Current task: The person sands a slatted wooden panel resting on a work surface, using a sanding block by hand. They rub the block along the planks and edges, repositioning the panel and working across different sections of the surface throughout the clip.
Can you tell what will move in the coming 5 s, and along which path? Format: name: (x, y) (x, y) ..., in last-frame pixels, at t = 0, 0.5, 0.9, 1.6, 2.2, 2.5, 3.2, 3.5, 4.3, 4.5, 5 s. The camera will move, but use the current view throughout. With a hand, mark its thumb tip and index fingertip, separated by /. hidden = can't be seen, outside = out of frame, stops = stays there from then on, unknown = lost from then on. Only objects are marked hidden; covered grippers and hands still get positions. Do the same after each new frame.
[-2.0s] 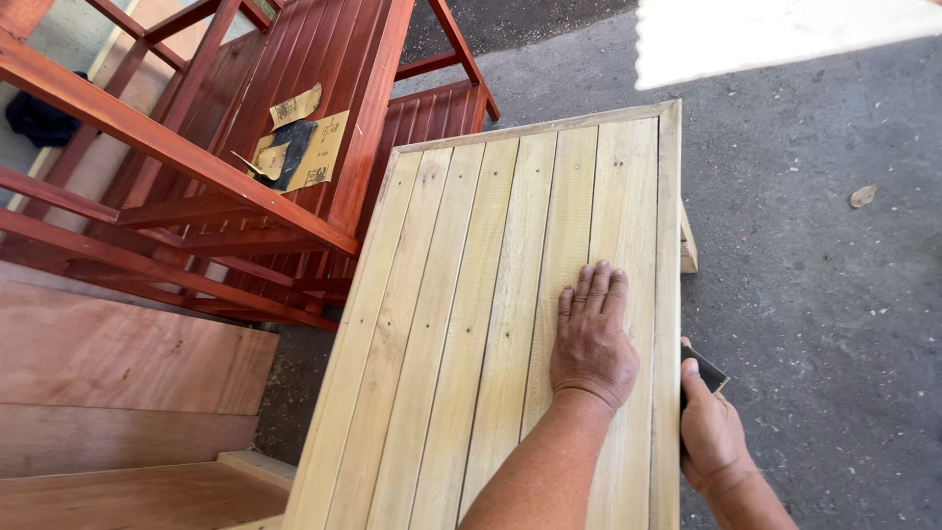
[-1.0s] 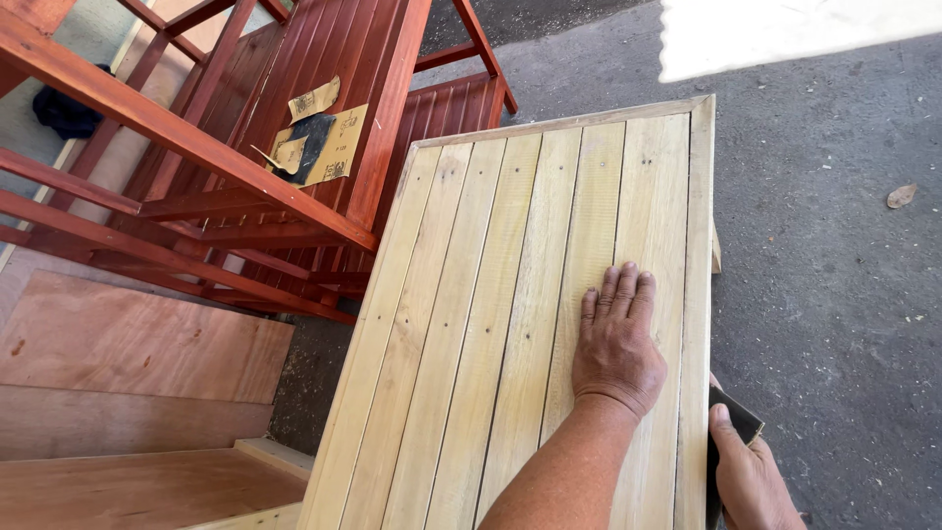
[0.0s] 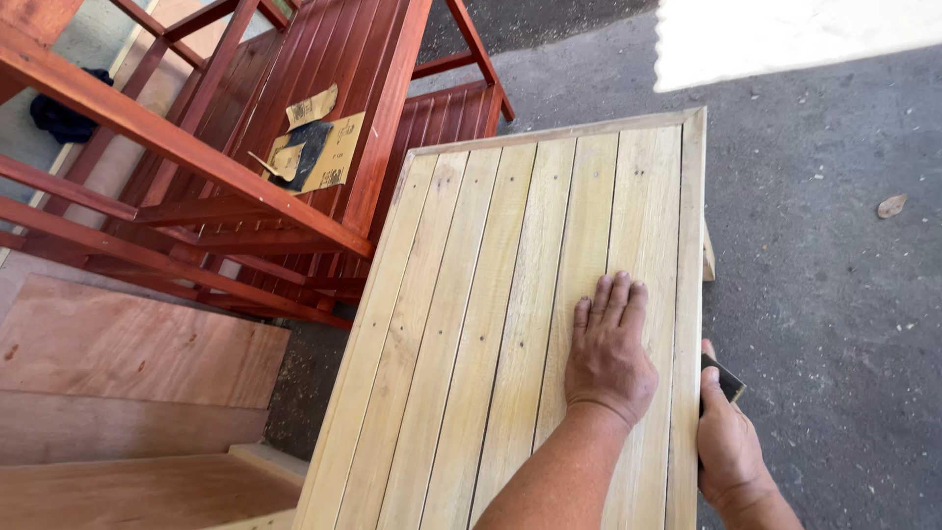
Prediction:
dark folded sandpaper sheet: (720, 383) (714, 470) (712, 500) outside (682, 524) outside (696, 415) (699, 497) (721, 373) (716, 298) (714, 315)
left hand: (629, 335)/(632, 281) (621, 316)/(632, 270) (620, 316)/(632, 270) (623, 314)/(636, 268) (627, 315)/(637, 269) (626, 317)/(638, 271) (632, 316)/(641, 268) (635, 310)/(647, 261) (672, 251)/(661, 204) (673, 241)/(660, 196) (676, 226)/(663, 181)
right hand: (713, 388)/(697, 369) (705, 474)/(694, 438) (705, 504)/(694, 465) outside/(691, 517) outside/(679, 490) outside (685, 448)/(699, 396) (682, 487)/(695, 431) (711, 329)/(702, 308) (709, 296)/(689, 291) (715, 292)/(694, 280)

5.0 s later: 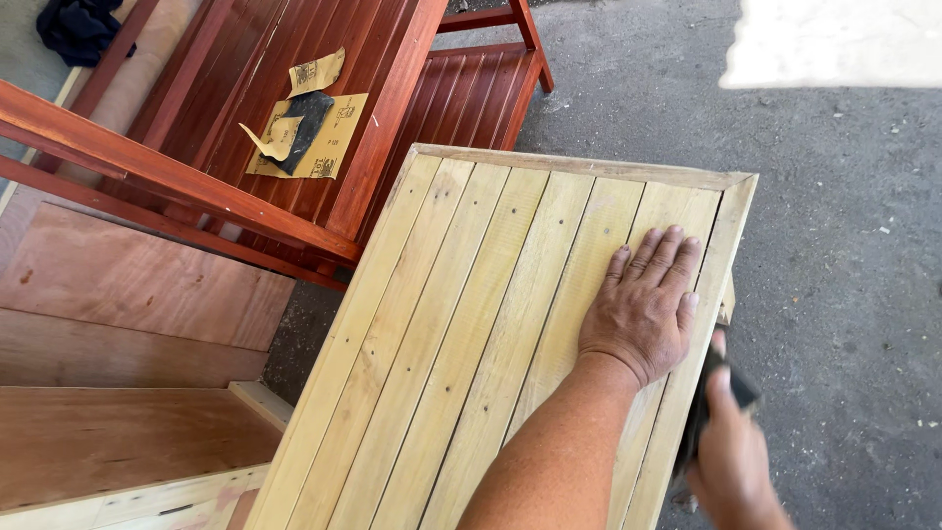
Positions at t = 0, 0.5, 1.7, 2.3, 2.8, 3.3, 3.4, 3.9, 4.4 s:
dark folded sandpaper sheet: (711, 395) (707, 433) (742, 337) (743, 333) (722, 319) (751, 276) (758, 246) (772, 210) (781, 205)
left hand: (691, 293)/(690, 236) (697, 285)/(697, 230) (704, 289)/(703, 231) (707, 292)/(702, 237) (692, 296)/(671, 233) (680, 289)/(662, 231) (679, 290)/(663, 230) (674, 288)/(666, 226) (676, 282)/(670, 225)
right hand: (717, 374)/(701, 345) (715, 391)/(710, 362) (736, 330)/(717, 318) (740, 299)/(745, 266) (701, 303)/(723, 261) (686, 315)/(700, 262) (689, 286)/(703, 233) (701, 269)/(704, 211) (713, 257)/(710, 201)

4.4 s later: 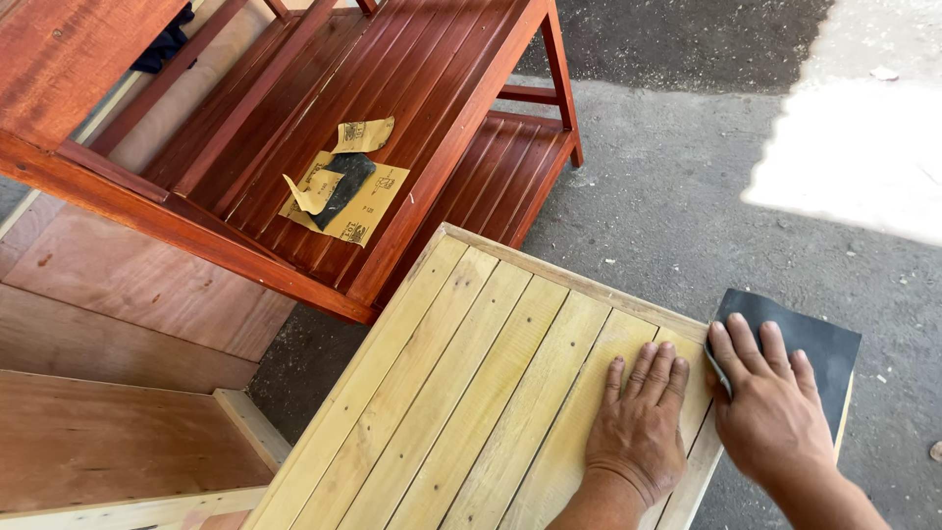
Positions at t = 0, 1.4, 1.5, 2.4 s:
dark folded sandpaper sheet: (787, 359) (772, 322) (772, 365) (772, 388)
left hand: (677, 414)/(679, 355) (672, 411)/(657, 349) stops
right hand: (715, 390)/(721, 336) (745, 329)/(749, 338) (773, 331)/(758, 351) (792, 354)/(750, 369)

